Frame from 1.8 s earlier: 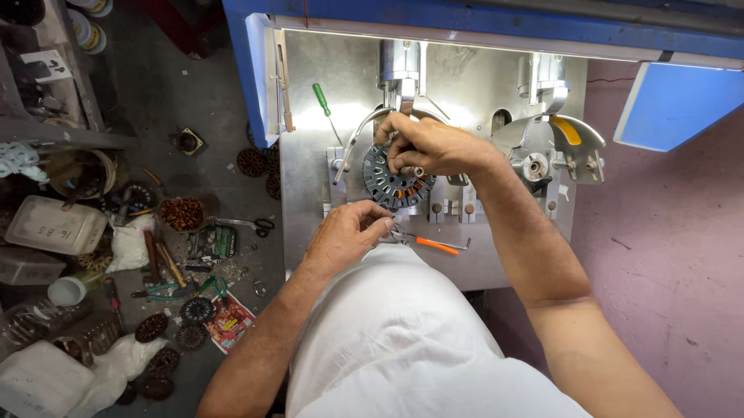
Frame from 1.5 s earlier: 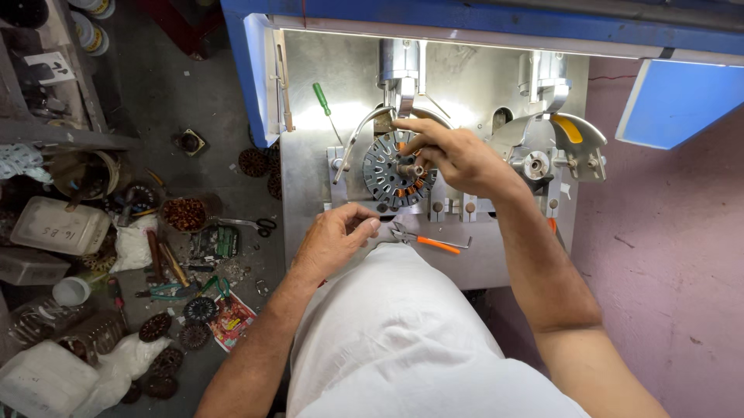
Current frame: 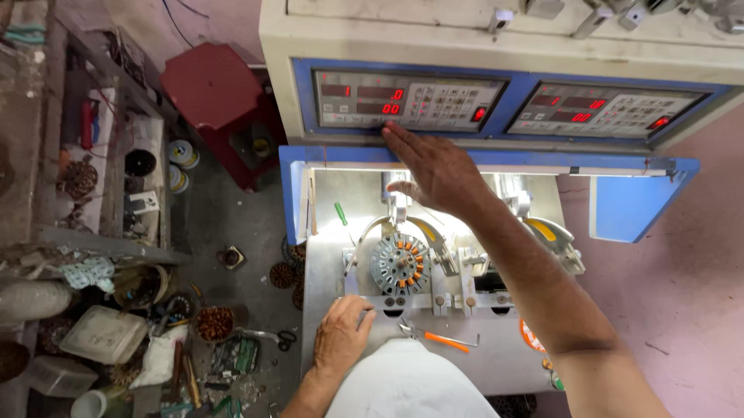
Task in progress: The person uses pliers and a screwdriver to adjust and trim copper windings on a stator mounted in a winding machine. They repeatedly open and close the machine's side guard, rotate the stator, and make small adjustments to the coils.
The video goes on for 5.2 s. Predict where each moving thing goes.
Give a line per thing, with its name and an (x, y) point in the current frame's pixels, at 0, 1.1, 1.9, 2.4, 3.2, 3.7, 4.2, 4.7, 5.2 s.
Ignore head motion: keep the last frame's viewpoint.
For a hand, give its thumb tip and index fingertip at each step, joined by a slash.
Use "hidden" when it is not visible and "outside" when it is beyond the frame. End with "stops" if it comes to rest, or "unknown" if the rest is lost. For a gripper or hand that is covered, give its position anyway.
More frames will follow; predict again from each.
left hand: (373, 316)/(367, 311) (380, 254)/(377, 250) (390, 238)/(390, 233) (407, 219)/(405, 224) (398, 231)/(399, 237) (394, 290)/(399, 294) (421, 348)/(424, 348) (349, 362)/(336, 359) (346, 389)/(338, 383)
right hand: (391, 193)/(391, 131) (383, 194)/(375, 139) (379, 193)/(373, 140) (379, 194)/(373, 140) (379, 194)/(373, 140) (377, 196)/(373, 140) (434, 296)/(421, 283) (450, 303)/(442, 293) (452, 304)/(446, 293)

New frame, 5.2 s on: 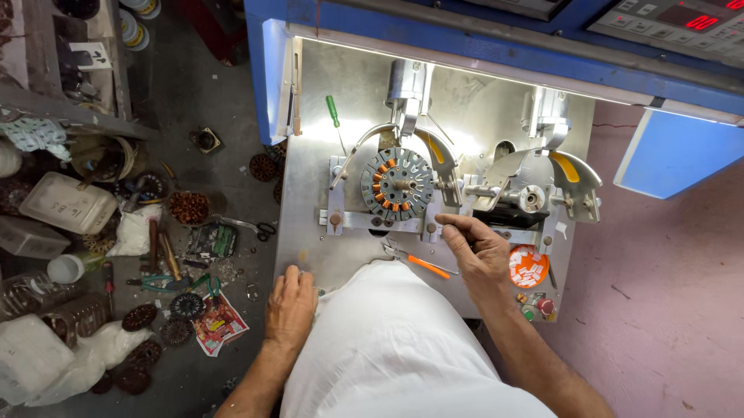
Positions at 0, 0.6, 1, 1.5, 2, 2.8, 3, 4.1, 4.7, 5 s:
left hand: (315, 290)/(307, 284) (318, 302)/(309, 273) (321, 296)/(306, 270) (315, 292)/(305, 266) (315, 291)/(306, 267) (317, 288)/(308, 265) (320, 290)/(311, 265) (417, 207)/(423, 211) (404, 229)/(404, 233) (399, 228)/(400, 233)
right hand: (447, 231)/(442, 218) (443, 235)/(438, 222) (442, 237)/(437, 224) (437, 240)/(432, 226) (438, 244)/(433, 231) (451, 244)/(447, 233) (455, 248)/(450, 237) (446, 273)/(440, 264) (420, 284)/(415, 272) (415, 285)/(416, 272)

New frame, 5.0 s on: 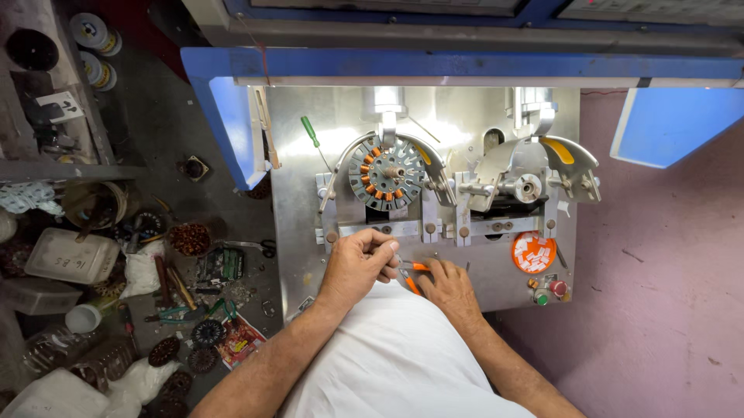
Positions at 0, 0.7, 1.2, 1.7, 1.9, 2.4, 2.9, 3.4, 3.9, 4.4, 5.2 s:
orange-handled cutting pliers: (414, 273) (440, 277) (431, 241) (422, 224) (423, 223) (421, 275) (421, 268) (426, 264) (444, 259) stops
left hand: (394, 244)/(395, 248) (380, 258)/(383, 262) (379, 256)/(381, 261) (377, 256)/(379, 261) (374, 256)/(376, 260) (359, 270)/(358, 268) (378, 285)/(380, 281) (381, 283)/(383, 279) (344, 271)/(354, 264) (400, 351)/(400, 339) (386, 290)/(388, 274)
right hand: (421, 292)/(421, 278) (456, 300)/(445, 286) (436, 272)/(432, 242) (423, 250)/(413, 215) (421, 250)/(412, 213) (424, 289)/(413, 261) (419, 281)/(420, 251) (428, 268)/(430, 255) (399, 309)/(394, 299) (408, 275)/(408, 266) (396, 281)/(395, 273)

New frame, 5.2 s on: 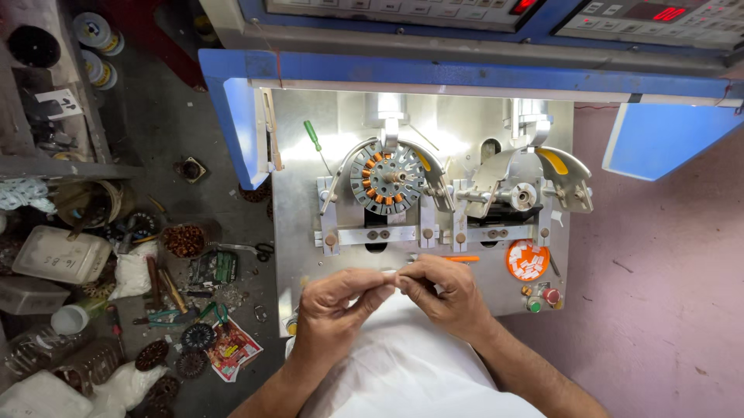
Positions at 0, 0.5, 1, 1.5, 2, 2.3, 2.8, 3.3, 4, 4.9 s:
left hand: (392, 292)/(395, 277) (391, 298)/(392, 294) (402, 295)/(393, 292) (395, 272)/(391, 252) (359, 251)/(354, 239) (351, 240)/(347, 229) (341, 209)/(337, 196) stops
right hand: (400, 284)/(400, 277) (402, 304)/(405, 290) (411, 299)/(418, 290) (574, 181)/(568, 163) outside outside (529, 177)/(531, 171) (458, 196)/(456, 183) (452, 194)/(450, 181) (451, 195)/(448, 180)

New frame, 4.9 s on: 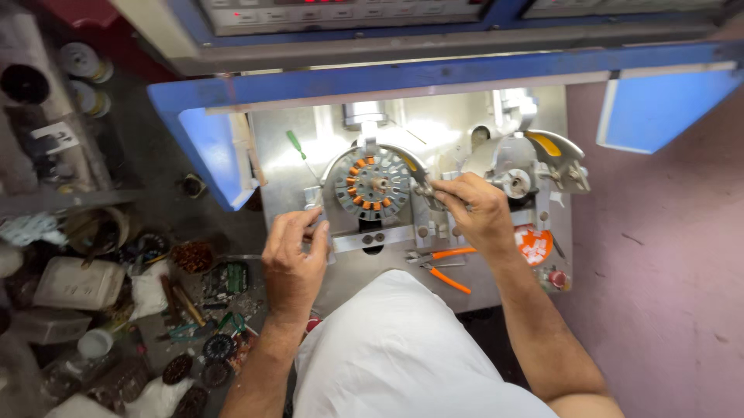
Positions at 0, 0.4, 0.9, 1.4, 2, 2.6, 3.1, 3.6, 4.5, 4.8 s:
black smartphone: (520, 202) (520, 202) (520, 202) (520, 202) (504, 211) (494, 259) (495, 259) (500, 255) stops
left hand: (323, 225)/(317, 212) (324, 224)/(320, 213) (327, 226)/(322, 215) (328, 227)/(323, 215) (325, 229)/(320, 218) (326, 231)/(321, 220) (326, 231)/(320, 218) (318, 240)/(314, 231) (322, 277)/(316, 264) (319, 255)/(313, 242)
right hand: (437, 195)/(432, 180) (441, 197)/(439, 182) (447, 215)/(443, 198) (537, 217)/(535, 207) (540, 204)/(535, 203) (524, 255)/(519, 248) (534, 251)/(529, 247) (553, 233)/(553, 225) (466, 206)/(465, 197) (453, 202)/(451, 189)

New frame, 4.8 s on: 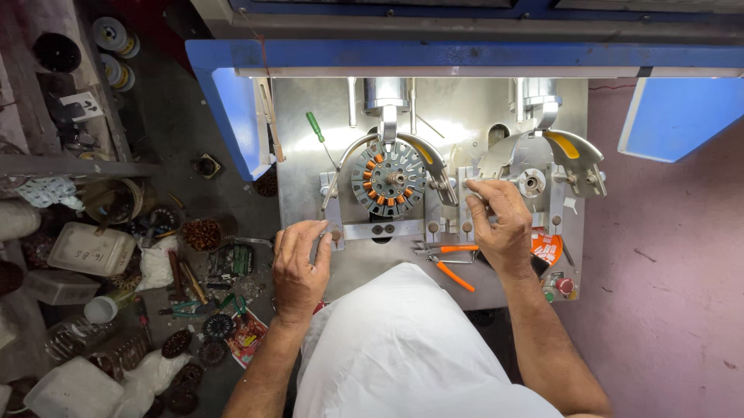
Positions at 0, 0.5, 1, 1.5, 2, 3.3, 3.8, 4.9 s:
left hand: (328, 239)/(324, 225) (334, 244)/(329, 230) (338, 247)/(334, 234) (336, 244)/(333, 229) (331, 219)/(321, 198) (324, 205)/(324, 191) stops
right hand: (469, 197)/(468, 182) (470, 194)/(469, 180) (469, 190)/(468, 176) (470, 190)/(467, 176) (465, 191)/(462, 180) (462, 190)/(460, 171) stops

